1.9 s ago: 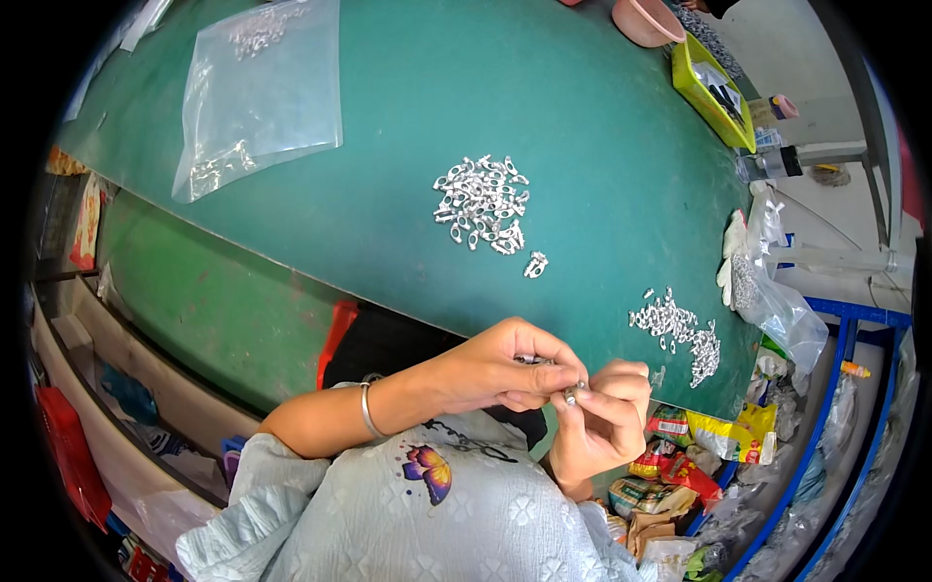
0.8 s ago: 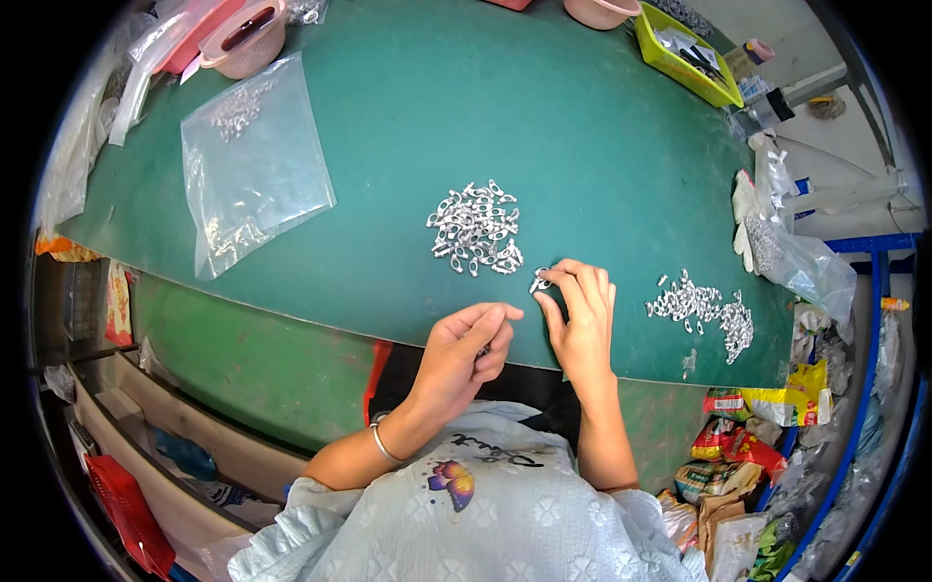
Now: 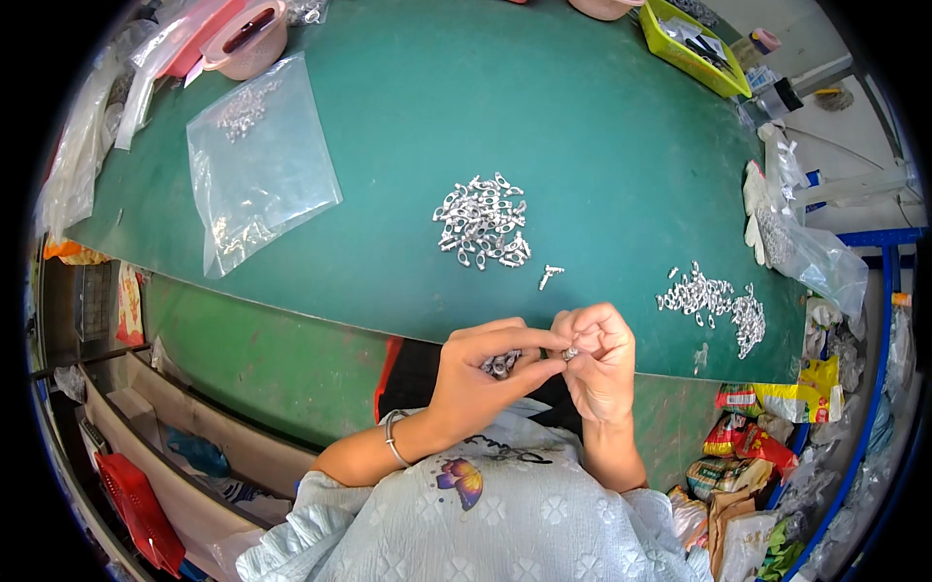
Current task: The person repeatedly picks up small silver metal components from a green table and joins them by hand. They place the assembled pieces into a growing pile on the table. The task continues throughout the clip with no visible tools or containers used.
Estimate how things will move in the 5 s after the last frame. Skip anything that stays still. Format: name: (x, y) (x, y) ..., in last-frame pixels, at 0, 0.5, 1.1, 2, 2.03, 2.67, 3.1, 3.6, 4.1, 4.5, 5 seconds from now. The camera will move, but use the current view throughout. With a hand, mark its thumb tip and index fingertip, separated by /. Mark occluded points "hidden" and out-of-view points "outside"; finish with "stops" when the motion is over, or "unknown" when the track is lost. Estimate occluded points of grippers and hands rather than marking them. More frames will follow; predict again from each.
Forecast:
handful of silver clasps: (501, 364) (499, 381) (515, 347) (502, 385) (503, 388) (495, 371) (491, 360) (471, 322) (503, 350) (501, 359) (501, 366)
silver clasp: (569, 354) (572, 376) (567, 357) (577, 376) (579, 379) (583, 392) (615, 316) hidden hidden hidden hidden
silver clasp: (555, 269) (555, 269) (555, 269) (555, 269) (555, 269) (555, 269) (555, 269) (555, 269) (564, 337) (569, 353) (565, 361)
left hand: (550, 367)/(557, 345) (555, 378)/(567, 361) (548, 347)/(568, 344) (568, 386)/(570, 362) (568, 388)/(570, 365) (568, 397)/(579, 376) (539, 348)/(548, 329) (506, 304)/(518, 303) (554, 357)/(563, 330) (554, 368)/(560, 345) (561, 377)/(561, 352)
right hand: (560, 361)/(577, 333) (556, 383)/(586, 351) (560, 374)/(585, 357) (577, 376)/(559, 368) (578, 377)/(561, 369) (584, 384)/(574, 374) (618, 320)/(622, 314) (565, 280)/(570, 263) (564, 345)/(564, 331) (567, 363)/(572, 346) (578, 366)/(571, 354)

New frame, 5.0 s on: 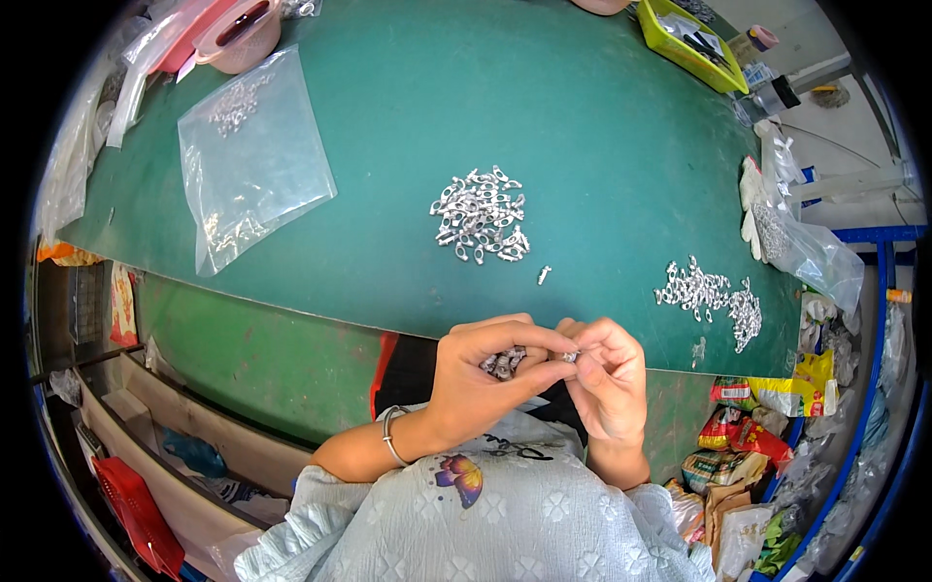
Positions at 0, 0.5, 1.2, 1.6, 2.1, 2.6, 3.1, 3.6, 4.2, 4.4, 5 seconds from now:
handful of silver clasps: (502, 362) (507, 365) (470, 335) (488, 342) (492, 361) (465, 331) (442, 329) (463, 334) (478, 330) (483, 342) (488, 352)
silver clasp: (543, 275) (543, 275) (543, 273) (552, 332) (557, 353) hidden hidden hidden hidden hidden hidden
silver clasp: hidden hidden hidden hidden hidden hidden hidden hidden (558, 308) (556, 330) (565, 352)
left hand: (563, 372)/(563, 347) (572, 373)/(571, 346) (513, 324)/(515, 313) (542, 342)/(545, 314) (546, 364)/(553, 341) (511, 322)/(516, 307) (483, 312)/(486, 302) (500, 320)/(506, 312) (525, 323)/(530, 303) (540, 340)/(539, 316) (543, 355)/(545, 338)
right hand: (580, 361)/(573, 350) (587, 364)/(576, 354) (539, 284)/(555, 273) (561, 334)/(557, 325) (559, 363)/(555, 346) (704, 302)/(717, 296) (517, 260)/(525, 237) (527, 224)/(527, 204) (549, 320)/(549, 296) (550, 344)/(548, 321) (557, 358)/(564, 335)

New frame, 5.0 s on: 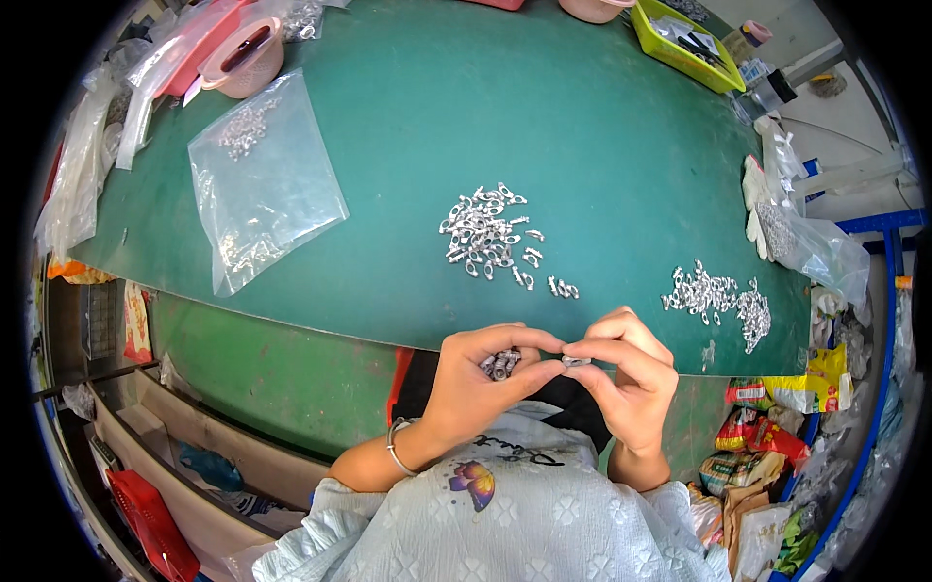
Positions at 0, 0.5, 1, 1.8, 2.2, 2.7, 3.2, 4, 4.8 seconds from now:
handful of silver clasps: (499, 364) (514, 359) (518, 365) (507, 356) (506, 359) (505, 371) (503, 377) (472, 337) (461, 322)
silver clasp: (574, 361) (573, 365) (541, 342) hidden hidden hidden hidden hidden hidden
silver clasp: (564, 288) (564, 288) (564, 288) (568, 347) (573, 355) (575, 358) (578, 367) (580, 306) (570, 193)
left hand: (552, 365)/(554, 348) (551, 363)/(566, 359) (534, 328)/(542, 346) (554, 361)/(559, 341) (553, 361)/(558, 345) (556, 371)/(559, 353) (562, 376)/(563, 356) (514, 330)/(514, 321) (500, 312)/(502, 305)
right hand: (566, 367)/(572, 345) (562, 371)/(576, 351) (586, 318)/(596, 293) (566, 360)/(573, 339) (565, 373)/(577, 338) (573, 375)/(579, 348) (574, 385)/(580, 358) (585, 315)/(586, 298) (579, 213)/(568, 180)

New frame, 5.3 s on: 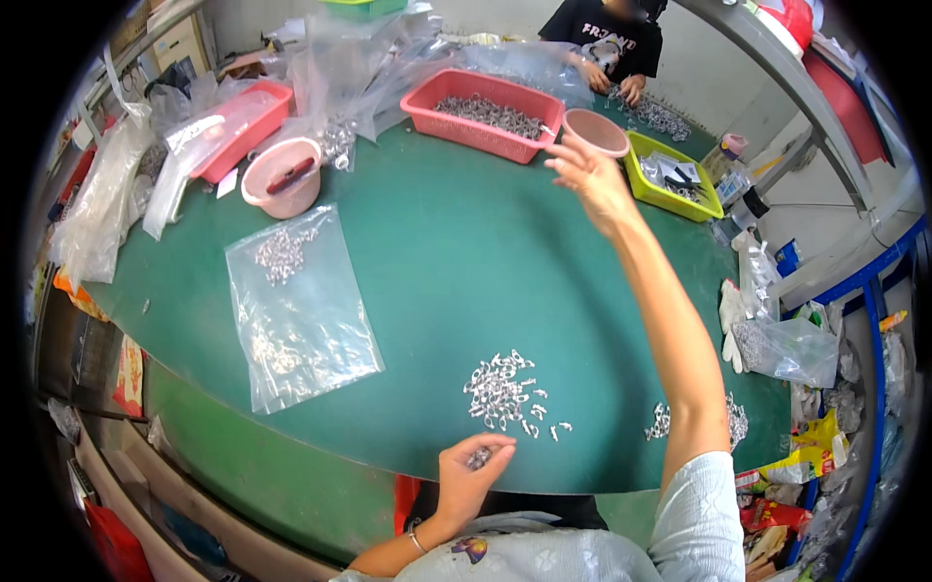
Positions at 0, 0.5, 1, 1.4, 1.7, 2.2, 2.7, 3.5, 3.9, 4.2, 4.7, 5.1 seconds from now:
handful of silver clasps: (479, 457) (474, 461) (513, 477) (510, 479) (513, 487) (508, 478) (495, 476) (510, 490) (508, 483) (484, 476) (487, 475) (503, 482)
silver clasp: (565, 426) (565, 426) (554, 463) (559, 472) (557, 479) (600, 449) hidden hidden hidden hidden hidden hidden
silver clasp: (553, 434) (553, 434) (553, 434) (553, 434) (553, 434) (553, 434) (551, 433) (557, 482) (572, 460) hidden hidden hidden
silver clasp: (536, 413) (536, 413) (536, 413) (536, 413) (536, 413) (536, 413) (536, 413) (536, 413) (536, 413) (536, 413) (545, 426) (546, 468)
left hand: (509, 452)/(511, 444) (500, 448)/(510, 442) (547, 471)/(552, 452) (544, 474)/(548, 464) (550, 485)/(553, 472) (543, 477)/(547, 464) (525, 466)/(529, 459) (548, 490)/(551, 478) (542, 479)/(547, 466) (515, 466)/(520, 459) (519, 466)/(522, 456) (540, 478)/(543, 459)
right hand: (555, 167)/(557, 141) (579, 428)/(579, 409) (562, 461)/(555, 453) (557, 481)/(561, 468) (559, 482)/(564, 473) (605, 452)/(608, 447) (554, 441)/(560, 426) (565, 480)/(551, 475) (581, 460)/(578, 451) (646, 419)/(650, 413) (552, 431)/(552, 424) (549, 472)/(554, 462)

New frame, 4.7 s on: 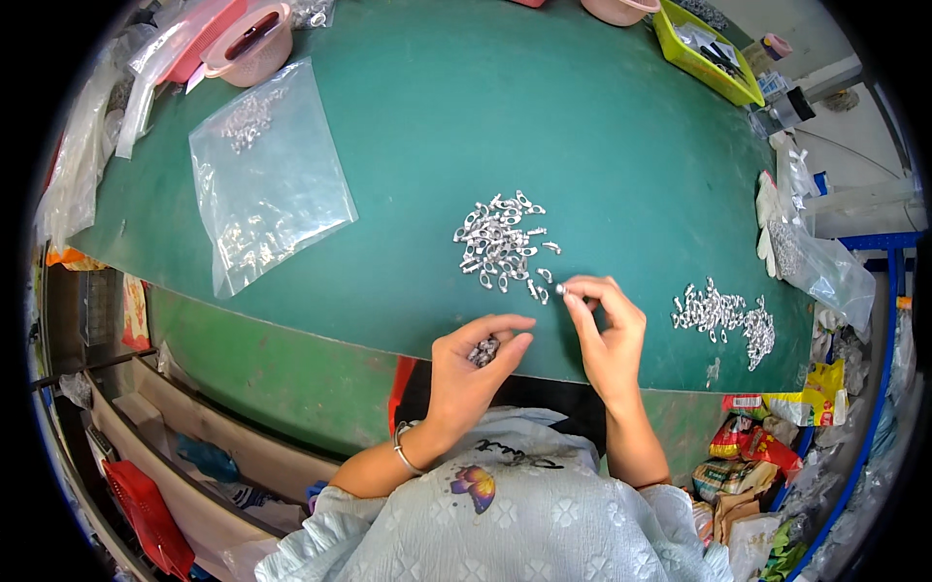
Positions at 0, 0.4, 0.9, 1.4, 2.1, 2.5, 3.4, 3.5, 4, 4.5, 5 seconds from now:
handful of silver clasps: (484, 351) (503, 361) (500, 364) (505, 358) (501, 363) (481, 333) (486, 356) (485, 354) (495, 346) (501, 355) (487, 353)
silver clasp: (561, 290) (561, 346) (562, 349) (561, 345) (523, 345) hidden hidden hidden hidden hidden hidden
silver clasp: (545, 274) (545, 274) (545, 274) (545, 274) (545, 274) (556, 299) hidden hidden hidden hidden hidden
silver clasp: (533, 288) (533, 288) (533, 288) (533, 288) (533, 288) (533, 288) (533, 288) (533, 288) (560, 316) (558, 341) (600, 309)
left hand: (526, 341)/(530, 327) (551, 359)/(556, 333) (553, 361)/(553, 339) (552, 349)/(554, 335) (515, 327)/(525, 338) (515, 324)/(527, 311) (482, 312)/(513, 336) (475, 309)/(504, 343) (534, 338)/(538, 316) (548, 352)/(552, 336) (532, 348)/(533, 330)
right hand: (570, 299)/(571, 289) (564, 352)/(571, 339) (565, 355)/(572, 336) (564, 356)/(566, 334) (568, 294)/(570, 274) (561, 311)/(562, 296) (681, 311)/(691, 298) (619, 307)/(632, 289) (561, 326)/(556, 312) (561, 353)/(559, 333) (609, 321)/(607, 309)

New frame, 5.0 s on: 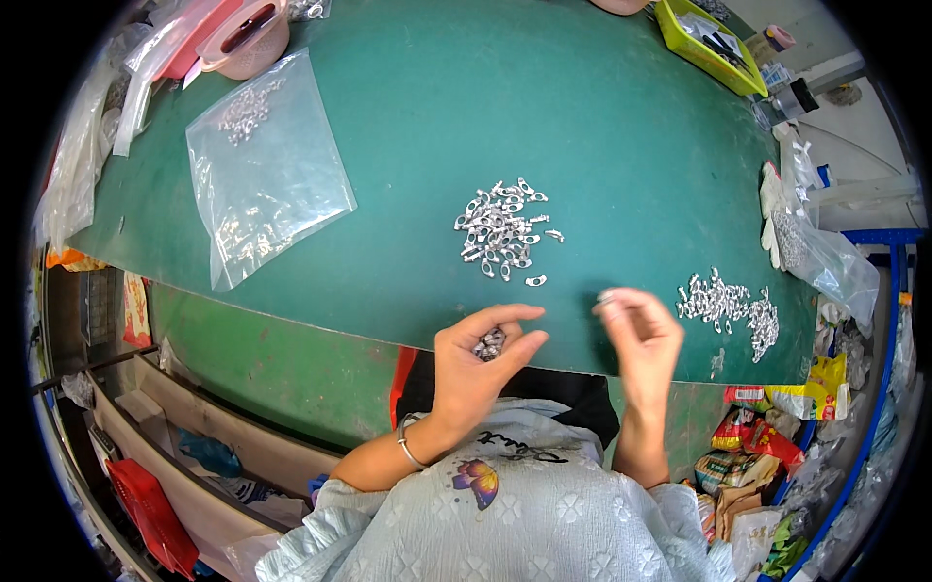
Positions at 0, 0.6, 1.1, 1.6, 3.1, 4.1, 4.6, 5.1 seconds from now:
handful of silver clasps: (489, 343) (467, 338) (497, 360) (476, 345) (493, 352) (503, 352) (500, 346) (475, 334)
silver clasp: (536, 279) (543, 285) (560, 345) (676, 285) hidden hidden hidden hidden
silver clasp: (555, 234) (555, 234) (555, 234) (555, 234) (554, 336) (563, 353) (560, 343) (604, 288)
silver clasp: hidden hidden hidden hidden (571, 331) (599, 369) (598, 354) hidden
left hand: (536, 337)/(536, 320) (509, 326)/(508, 304) (549, 358)/(552, 330) (519, 337)/(522, 320) (539, 343)/(548, 322) (540, 344)/(553, 346) (536, 334)/(549, 346) (506, 315)/(523, 323)
right hand: (613, 310)/(611, 298) (548, 299)/(550, 284) (562, 353)/(559, 335) (683, 286)/(671, 270) (555, 339)/(539, 328) (542, 357)/(559, 337) (539, 348)/(553, 330) (620, 268)/(606, 271)

